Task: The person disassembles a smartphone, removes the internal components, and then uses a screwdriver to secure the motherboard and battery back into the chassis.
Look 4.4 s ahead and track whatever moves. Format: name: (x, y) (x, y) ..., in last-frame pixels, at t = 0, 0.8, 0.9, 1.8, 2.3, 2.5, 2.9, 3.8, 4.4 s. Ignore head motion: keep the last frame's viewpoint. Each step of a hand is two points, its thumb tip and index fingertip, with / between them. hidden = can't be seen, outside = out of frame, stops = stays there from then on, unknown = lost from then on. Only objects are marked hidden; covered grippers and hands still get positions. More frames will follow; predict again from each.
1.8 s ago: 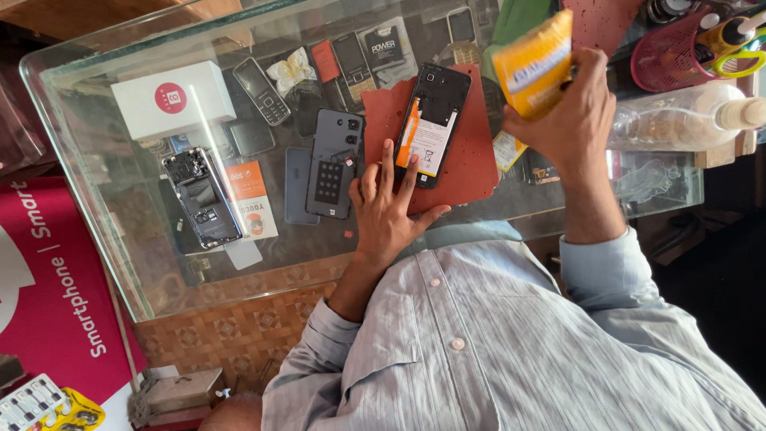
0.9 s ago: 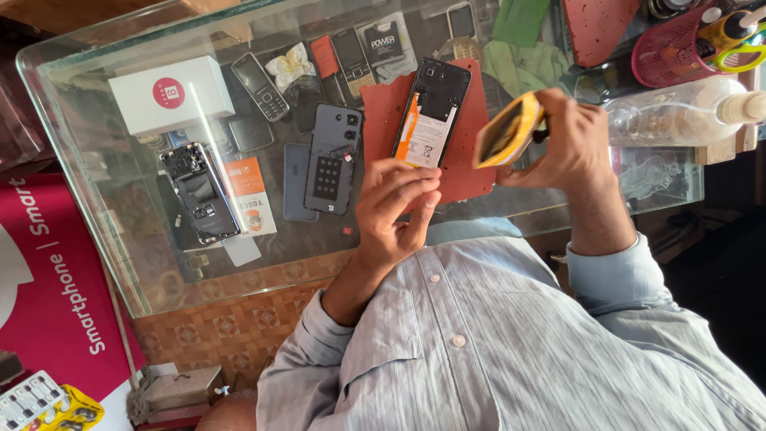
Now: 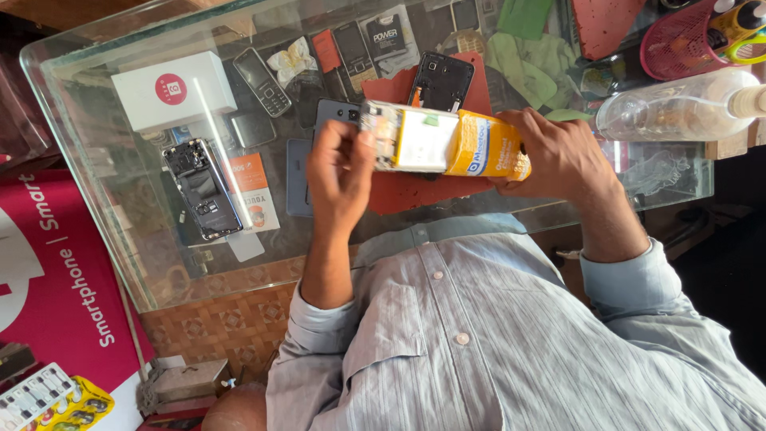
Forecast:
opened black smartphone with exposed battery: (439, 96) (439, 96) (439, 96) (430, 134) (430, 148) (426, 149) (404, 153) (427, 146) (430, 141)
yellow Meetoo package: (488, 146) (475, 158) (486, 163) (529, 119) (487, 143) stops
left hand: (372, 135)/(369, 147) (453, 144)/(453, 134) (470, 144)/(473, 132) (436, 179)/(417, 137) (401, 186)/(387, 158) (385, 186)/(377, 162) (405, 178)/(377, 128) (419, 177)/(379, 123) (409, 181)/(367, 127)
right hand: (498, 183)/(504, 117) (460, 182)/(487, 120) (465, 175)/(496, 123) (539, 103)/(536, 86) (412, 178)/(469, 113) (411, 180)/(461, 109) (448, 180)/(425, 122) (484, 170)/(479, 103) (493, 158)/(488, 91)

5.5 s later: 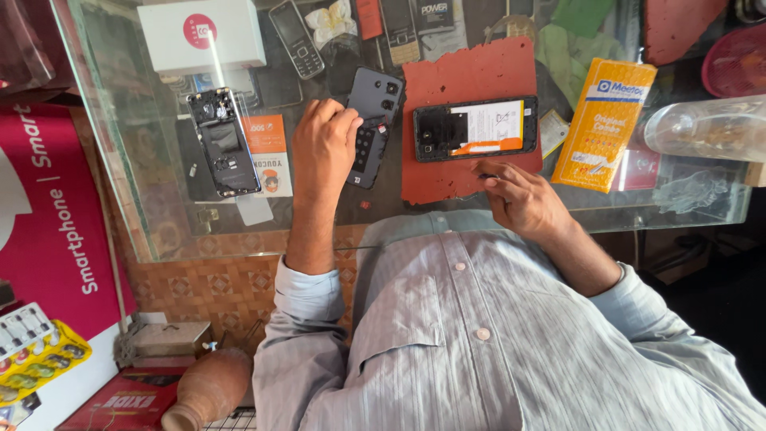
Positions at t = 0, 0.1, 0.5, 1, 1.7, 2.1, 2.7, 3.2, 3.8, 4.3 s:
small blue screwdriver: (488, 177) (487, 177) (488, 176) (488, 175) (504, 182) (511, 182) (482, 174) (458, 151) stops
left hand: (360, 120)/(354, 117) (359, 118)/(354, 117) (353, 116)/(345, 118) (400, 144)/(383, 131) (463, 178)/(438, 152) (463, 175)/(432, 154) (460, 169)/(440, 158) (435, 164)/(427, 137) (421, 158)/(413, 136) (375, 129)/(368, 99)
right hand: (491, 181)/(494, 175) (491, 182)/(494, 176) (493, 183)/(493, 176) (491, 181)/(501, 172) (494, 186)/(538, 181) (498, 187)/(546, 186) (480, 176)/(495, 170) (471, 157)/(476, 144) (458, 162)/(474, 152) (451, 162)/(469, 154)

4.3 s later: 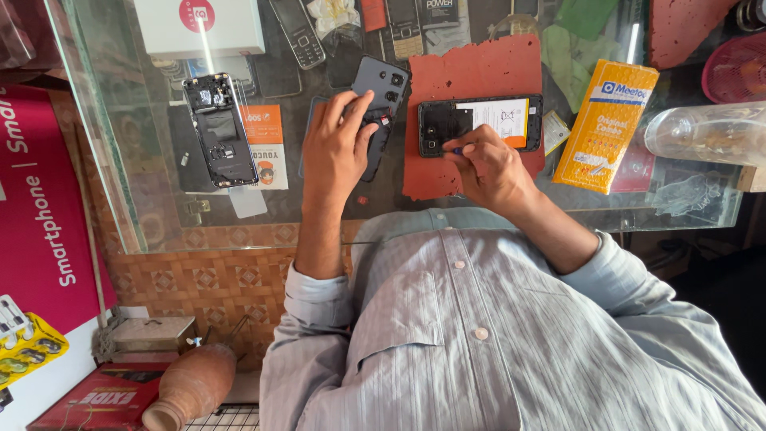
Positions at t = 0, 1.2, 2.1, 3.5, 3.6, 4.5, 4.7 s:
small blue screwdriver: (457, 151) (454, 150) (457, 154) (493, 155) (493, 155) (485, 157) (468, 154)
left hand: (374, 126)/(367, 95) (367, 119)/(369, 109) (373, 121)/(367, 125) (452, 163)/(437, 152) (453, 165)/(436, 152) (451, 164)/(434, 158) (454, 157)/(442, 148)
right hand: (449, 160)/(469, 152) (451, 153)/(466, 147) (460, 157)/(470, 153) (478, 164)/(530, 145) (477, 165)/(528, 146) (472, 166)/(514, 149) (466, 162)/(491, 143)

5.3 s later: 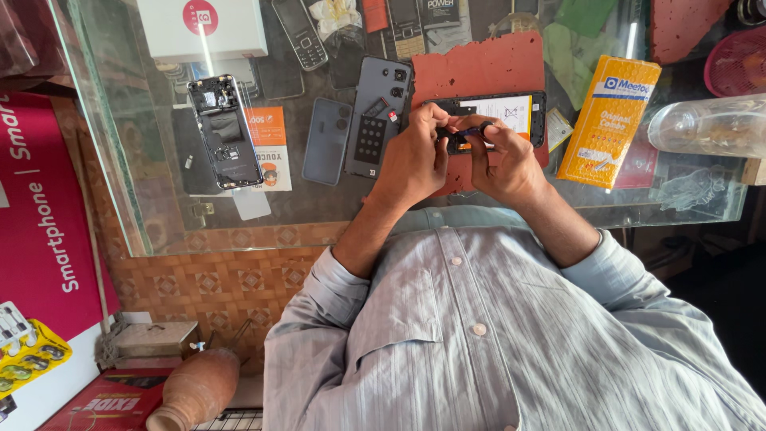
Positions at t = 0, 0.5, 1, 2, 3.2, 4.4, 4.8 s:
left hand: (446, 139)/(438, 114) (442, 141)/(438, 117) (460, 159)/(428, 101) (458, 161)/(423, 100) (456, 160)/(424, 101) (460, 158)/(423, 99) (403, 126)/(394, 101)
right hand: (472, 136)/(488, 126) (468, 135)/(487, 126) (456, 137)/(475, 128) (460, 137)/(476, 122) (453, 141)/(470, 132) (468, 140)/(465, 134) (463, 138)/(471, 131)

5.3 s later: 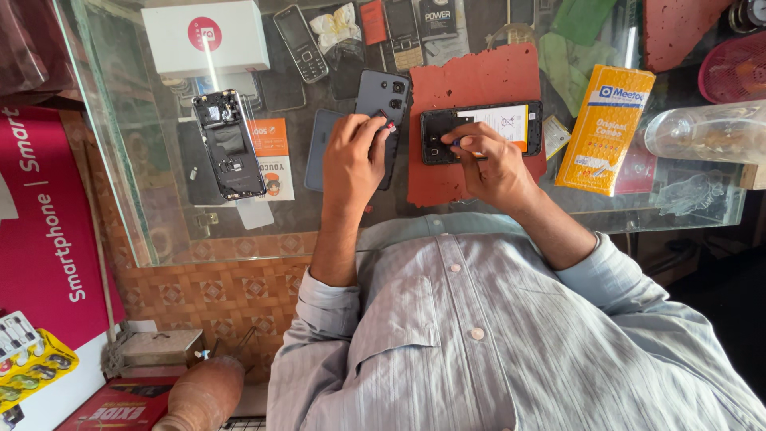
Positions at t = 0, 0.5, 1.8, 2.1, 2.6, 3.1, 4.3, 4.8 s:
small blue screwdriver: (456, 145) (456, 144) (457, 146) (459, 146) (457, 148) (477, 141) (463, 118) (459, 119)
left hand: (386, 130)/(381, 119) (364, 115)/(364, 103) (371, 130)/(364, 130) (367, 132)/(361, 123) (397, 141)/(380, 124) (433, 157)/(404, 133) (444, 137)/(425, 102) (437, 142)/(429, 106)
right hand: (456, 148)/(469, 136) (454, 147)/(466, 138) (454, 151)/(473, 141) (463, 149)/(459, 131) (460, 153)/(453, 133) (465, 147)/(493, 118) (470, 121)/(477, 95) (465, 124)/(471, 96)

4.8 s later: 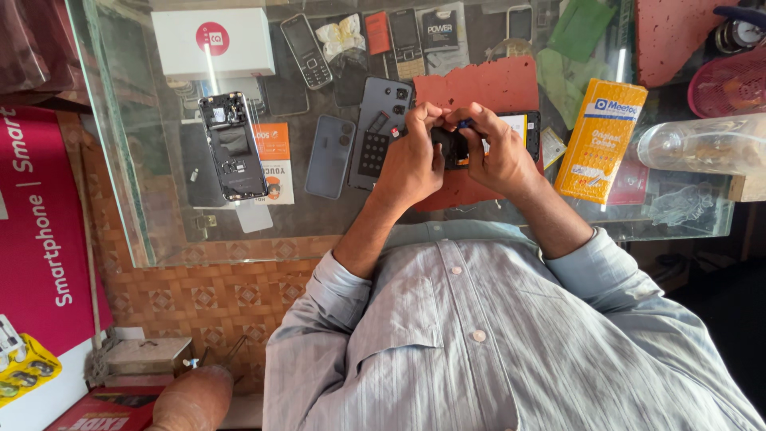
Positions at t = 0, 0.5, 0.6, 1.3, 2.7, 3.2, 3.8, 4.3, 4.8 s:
left hand: (440, 147)/(434, 111) (442, 148)/(432, 112) (451, 151)/(429, 110) (458, 173)/(422, 113) (459, 172)/(422, 113) (459, 171)/(423, 113) (372, 132)/(364, 115) (396, 150)/(394, 142) (394, 152)/(390, 152)
right hand: (468, 129)/(476, 101) (462, 130)/(472, 103) (457, 128)/(473, 104) (454, 130)/(454, 104) (453, 132)/(456, 112) (455, 129)/(458, 111) (450, 127)/(453, 107) (456, 126)/(459, 108) (459, 129)/(456, 111)

